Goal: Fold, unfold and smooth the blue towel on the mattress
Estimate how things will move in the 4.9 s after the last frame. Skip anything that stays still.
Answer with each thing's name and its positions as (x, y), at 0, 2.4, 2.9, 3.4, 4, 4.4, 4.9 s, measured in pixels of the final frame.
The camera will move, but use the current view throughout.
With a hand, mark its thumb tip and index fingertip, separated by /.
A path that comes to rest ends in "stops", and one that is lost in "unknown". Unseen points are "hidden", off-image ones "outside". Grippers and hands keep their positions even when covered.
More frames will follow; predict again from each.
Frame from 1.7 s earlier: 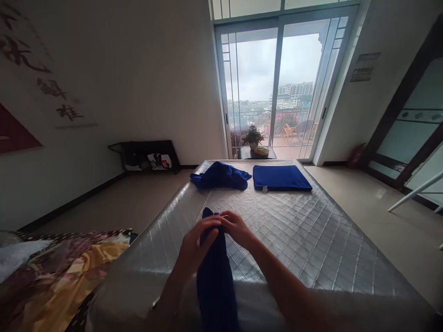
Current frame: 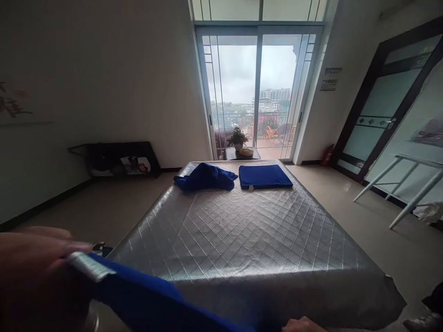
blue towel: hidden (242, 232) (233, 197) (233, 219) (234, 225) (235, 228) (234, 229)

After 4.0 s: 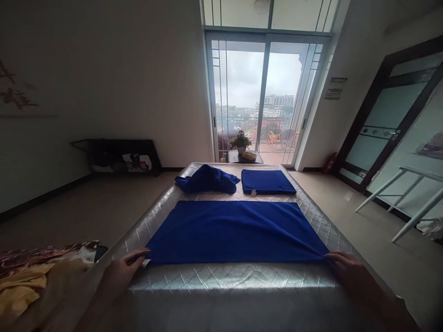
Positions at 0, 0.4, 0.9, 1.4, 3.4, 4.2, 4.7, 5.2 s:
right hand: (328, 260)/(323, 258) (319, 256)/(317, 257) (239, 209)/(237, 203) (249, 211)/(250, 204) (292, 210)/(297, 204) unknown

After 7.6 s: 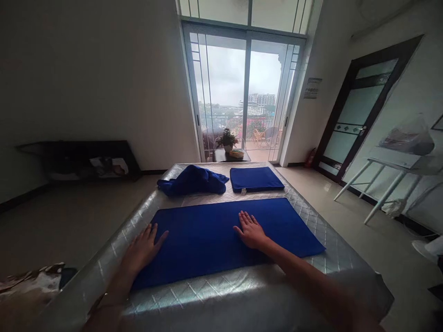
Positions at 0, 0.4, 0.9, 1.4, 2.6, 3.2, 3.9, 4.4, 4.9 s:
right hand: (235, 226)/(240, 214) (295, 221)/(299, 212) (226, 243)/(231, 226) (293, 236)/(298, 224) (296, 238)/(301, 225) (221, 237)/(228, 223) (290, 224)/(297, 215) unknown

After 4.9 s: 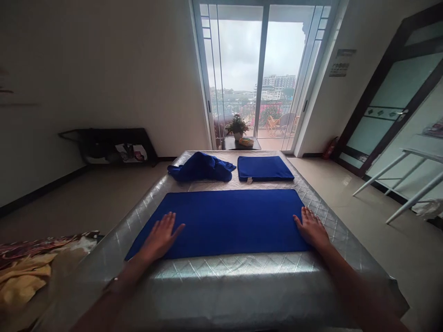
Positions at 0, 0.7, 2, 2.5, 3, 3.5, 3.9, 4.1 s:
left hand: (183, 226)/(174, 214) (165, 228)/(155, 217) (237, 219)/(231, 206) (188, 213)/(179, 205) (170, 214)/(159, 206) stops
right hand: (295, 217)/(304, 208) (249, 214)/(254, 204) unknown

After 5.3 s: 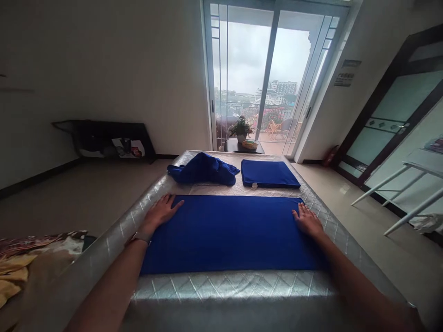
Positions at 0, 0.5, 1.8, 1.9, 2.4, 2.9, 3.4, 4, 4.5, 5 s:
blue towel: (232, 231) (232, 231) (232, 231) (232, 231) (233, 236) (231, 237) (227, 234) (214, 231) (193, 236) (197, 237)
left hand: (181, 201)/(174, 194) (181, 202)/(174, 194) (194, 202)/(192, 195) (215, 209)/(216, 204) (351, 279)/(345, 276) (339, 272)/(334, 274) (298, 248)/(303, 248) (215, 250)/(218, 246) (117, 263)/(121, 268) (119, 259)/(124, 260)
right hand: (294, 210)/(300, 204) (233, 204)/(238, 195) (295, 201)/(297, 197) (297, 199)/(297, 197) (302, 200)/(297, 198) (302, 199)/(299, 198) (300, 200)/(299, 199) (251, 184)/(248, 182) (173, 186)/(170, 184) (167, 195)/(168, 194)

